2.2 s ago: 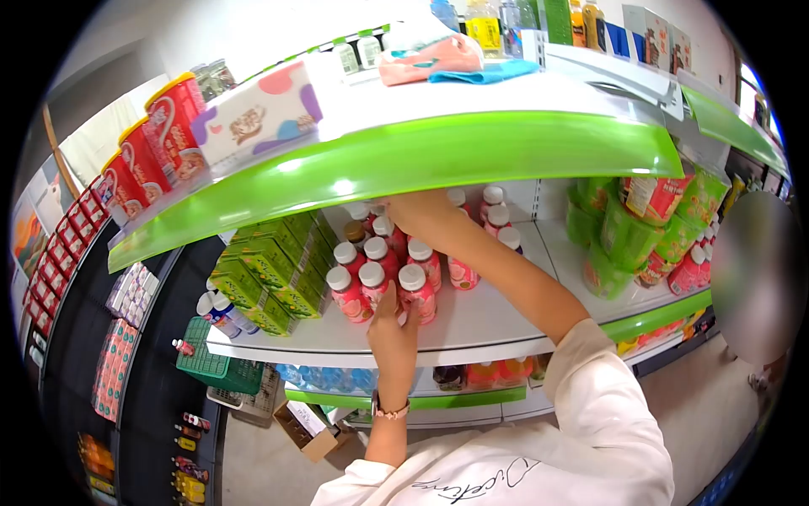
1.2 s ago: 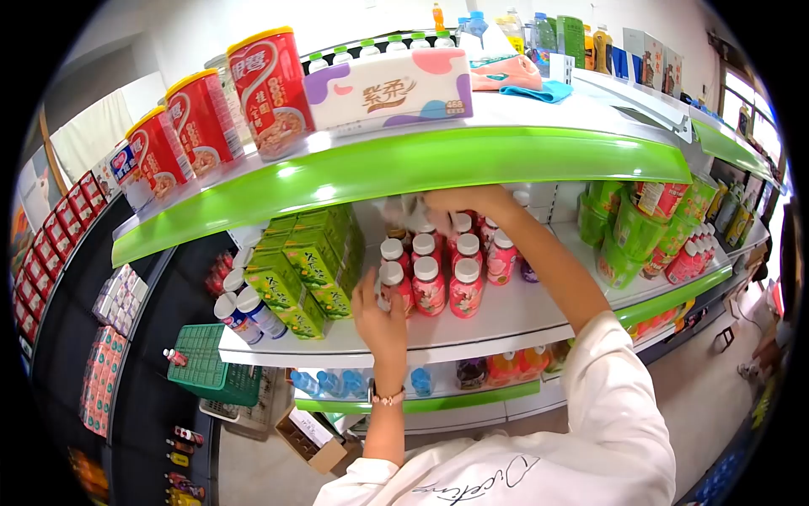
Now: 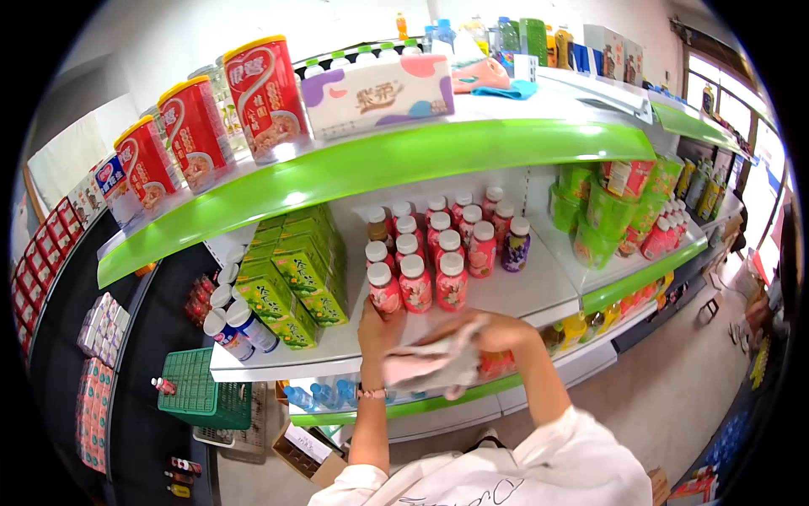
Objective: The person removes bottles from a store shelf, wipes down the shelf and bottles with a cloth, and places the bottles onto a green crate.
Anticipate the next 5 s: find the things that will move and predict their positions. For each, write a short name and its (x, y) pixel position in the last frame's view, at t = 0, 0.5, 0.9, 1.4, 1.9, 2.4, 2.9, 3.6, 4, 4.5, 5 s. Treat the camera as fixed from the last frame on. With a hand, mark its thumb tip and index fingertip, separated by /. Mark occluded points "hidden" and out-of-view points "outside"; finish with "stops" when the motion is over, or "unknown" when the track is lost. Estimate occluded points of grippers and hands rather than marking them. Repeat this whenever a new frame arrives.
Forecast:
pink and grey cloth: (432, 363) (585, 291) (509, 316) (420, 489) outside outside outside (155, 504) (127, 481) (128, 459) (108, 409)
pink bottle with white cap: (384, 290) (382, 291) (400, 360) (432, 503) outside outside outside outside (139, 496) (133, 473) (114, 429)
left hand: (404, 315)/(384, 298) (408, 304)/(384, 289) (428, 350)/(393, 349) (454, 493)/outside outside outside outside outside (140, 493)/(132, 488) (130, 471)/(134, 467) (109, 421)/(117, 420)
right hand: (472, 348)/(429, 338) (598, 294)/(587, 283) (514, 320)/(510, 310) (423, 493)/(416, 496) outside outside outside (150, 503)/(153, 489) (124, 483)/(129, 475) (126, 462)/(129, 455) (107, 410)/(110, 406)

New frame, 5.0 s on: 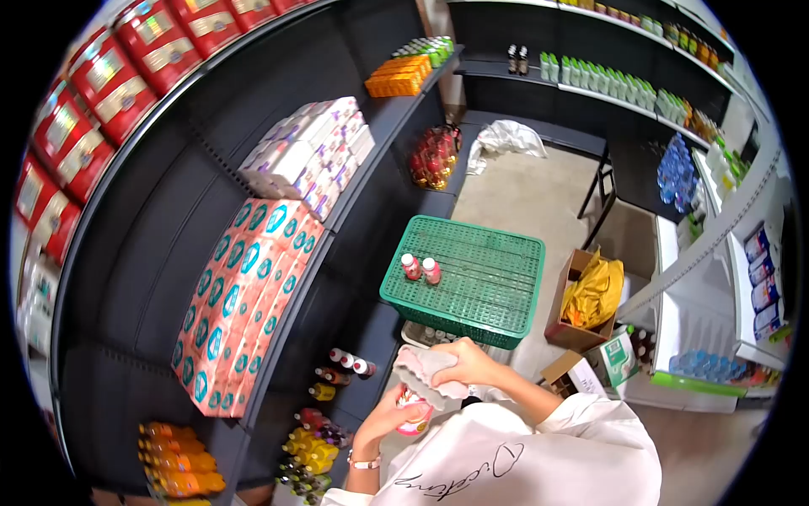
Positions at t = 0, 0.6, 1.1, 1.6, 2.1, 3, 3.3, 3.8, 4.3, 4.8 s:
pink and grey cloth: (427, 376) (504, 305) (475, 324) (480, 348) (484, 365) (517, 417) (538, 503) outside outside hidden
pink bottle with white cap: (413, 412) (440, 268) (459, 278) stops
left hand: (425, 407)/(427, 388) (446, 275)/(442, 256) (459, 279)/(460, 263) (465, 282)/(459, 267) (462, 281)/(457, 265) (495, 364)/(503, 355) (517, 503)/(539, 494) outside outside outside
right hand: (432, 381)/(427, 361) (524, 296)/(500, 290) (489, 325)/(480, 315) (479, 341)/(505, 336) (496, 371)/(493, 357) (533, 435)/(543, 415) (528, 503)/(541, 491) outside outside unknown

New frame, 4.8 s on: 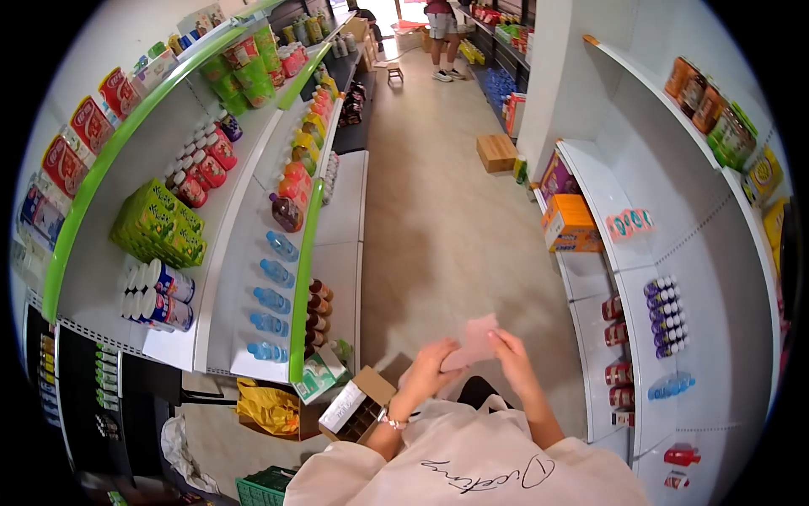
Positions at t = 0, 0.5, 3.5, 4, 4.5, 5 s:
pink and grey cloth: (470, 344) (455, 257) (290, 243) (383, 313) (449, 456) (368, 502)
pink bottle with white cap: hidden hidden hidden hidden (404, 438) (322, 504)
left hand: (464, 372)/(454, 348) (459, 257)/(458, 263) (312, 217)/(297, 236) (388, 277)/(390, 306) (421, 439)/(429, 470) (355, 487)/(349, 495)
right hand: (492, 335)/(485, 332) (493, 230)/(494, 214) (337, 226)/(327, 262) (384, 261)/(400, 285) (407, 416)/(408, 451) (302, 502)/outside

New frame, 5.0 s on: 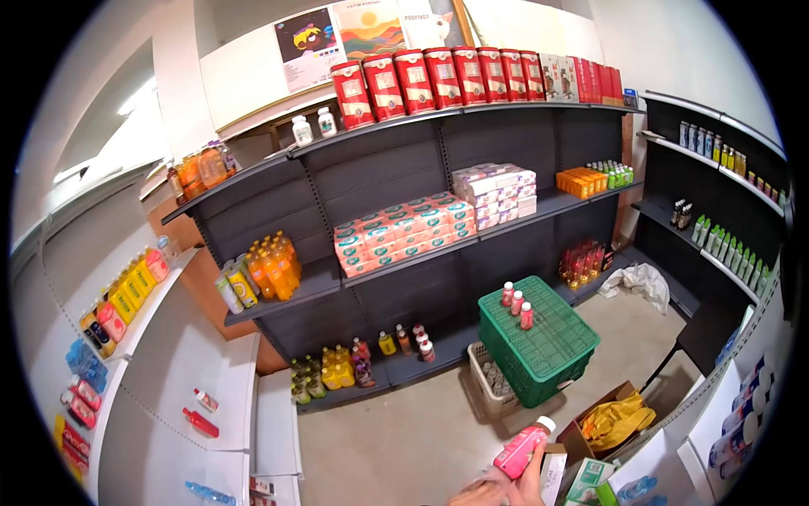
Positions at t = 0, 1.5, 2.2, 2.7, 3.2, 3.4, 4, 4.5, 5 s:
pink and grey cloth: (480, 488) (440, 324) (483, 288) (484, 284) (491, 283) (492, 296) (427, 409) (430, 473) outside
pink bottle with white cap: (522, 449) (469, 318) (544, 325) (540, 330) (540, 330) (540, 330) (540, 330) hidden hidden
left hand: (497, 501)/(500, 483) (437, 308)/(447, 317) (480, 276)/(484, 288) (486, 273)/(488, 282) (499, 273)/(502, 285) (503, 286)/(503, 301) (442, 417)/(425, 424) (449, 485)/(431, 490) outside
right hand: (539, 448)/(516, 443) (459, 311)/(474, 310) (538, 319)/(552, 321) (530, 337)/(549, 335) (480, 263)/(484, 264) (425, 211)/(432, 209) (356, 297)/(359, 301) (397, 436)/(401, 440) outside

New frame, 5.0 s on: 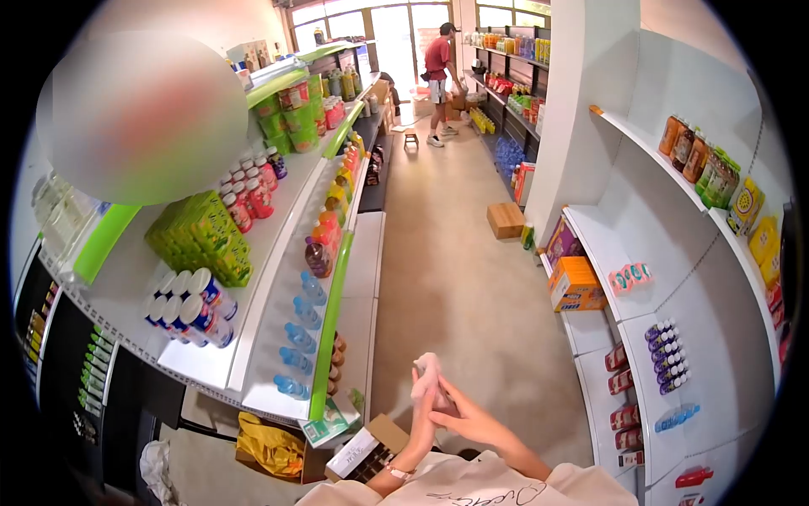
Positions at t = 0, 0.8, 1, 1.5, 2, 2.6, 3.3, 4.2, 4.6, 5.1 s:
pink and grey cloth: (429, 382) (416, 262) (424, 231) (410, 218) (362, 165) (327, 157) (335, 133) (365, 184) (416, 229) (465, 343)
pink bottle with white cap: hidden (260, 197) (260, 197) (260, 197) (257, 195) (331, 179) (351, 161) (382, 215) (429, 263) (451, 364)
left hand: (429, 388)/(418, 370) (412, 263)/(421, 262) (422, 230)/(423, 226) (349, 195)/(338, 190) (273, 184)/(249, 184) (339, 171)/(319, 167) (359, 147)/(354, 153) (378, 190)/(373, 207) (415, 237)/(428, 262) (437, 327)/(458, 368)
right hand: (433, 415)/(442, 374) (427, 268)/(420, 266) (433, 235)/(428, 234) (415, 210)/(412, 213) (366, 161)/(366, 164) (333, 157)/(328, 159) (345, 136)/(337, 135) (365, 181)/(368, 184) (418, 222)/(416, 222) (427, 296)/(470, 356)

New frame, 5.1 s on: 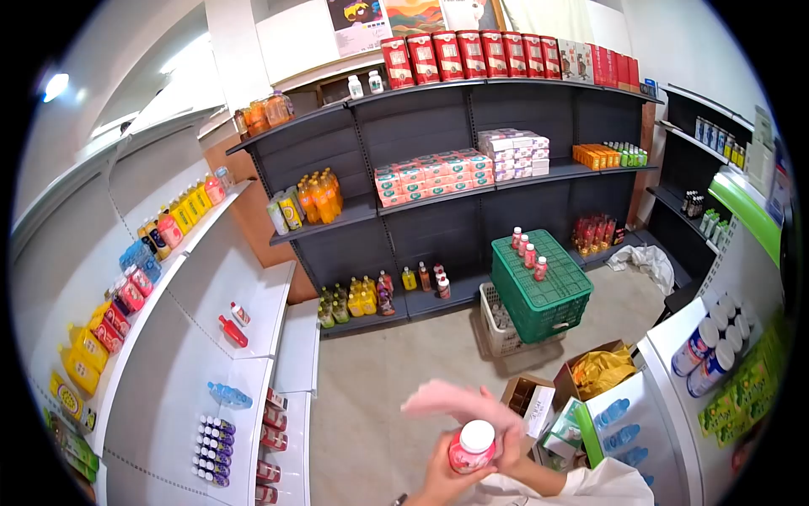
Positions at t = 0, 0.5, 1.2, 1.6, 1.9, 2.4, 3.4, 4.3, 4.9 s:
pink and grey cloth: (468, 411) (452, 314) (459, 248) (475, 229) (505, 214) (527, 236) (520, 272) (462, 314) (417, 358)
pink bottle with white cap: (471, 448) (454, 306) (433, 201) (457, 182) (480, 176) (529, 194) (557, 250) (529, 239) hidden
left hand: (494, 470)/(466, 434) (477, 354)/(458, 321) (455, 251)/(444, 225) (461, 218)/(455, 210) (479, 204)/(473, 198) (518, 227)/(525, 220) (547, 270)/(556, 269) (456, 306)/(469, 317) (425, 354)/(432, 363)
right hand: (515, 447)/(460, 411) (481, 327)/(455, 314) (475, 247)/(463, 249) (495, 227)/(486, 228) (523, 212)/(512, 210) (535, 235)/(528, 237) (523, 279)/(525, 279) (455, 309)/(464, 317) (398, 363)/(412, 370)

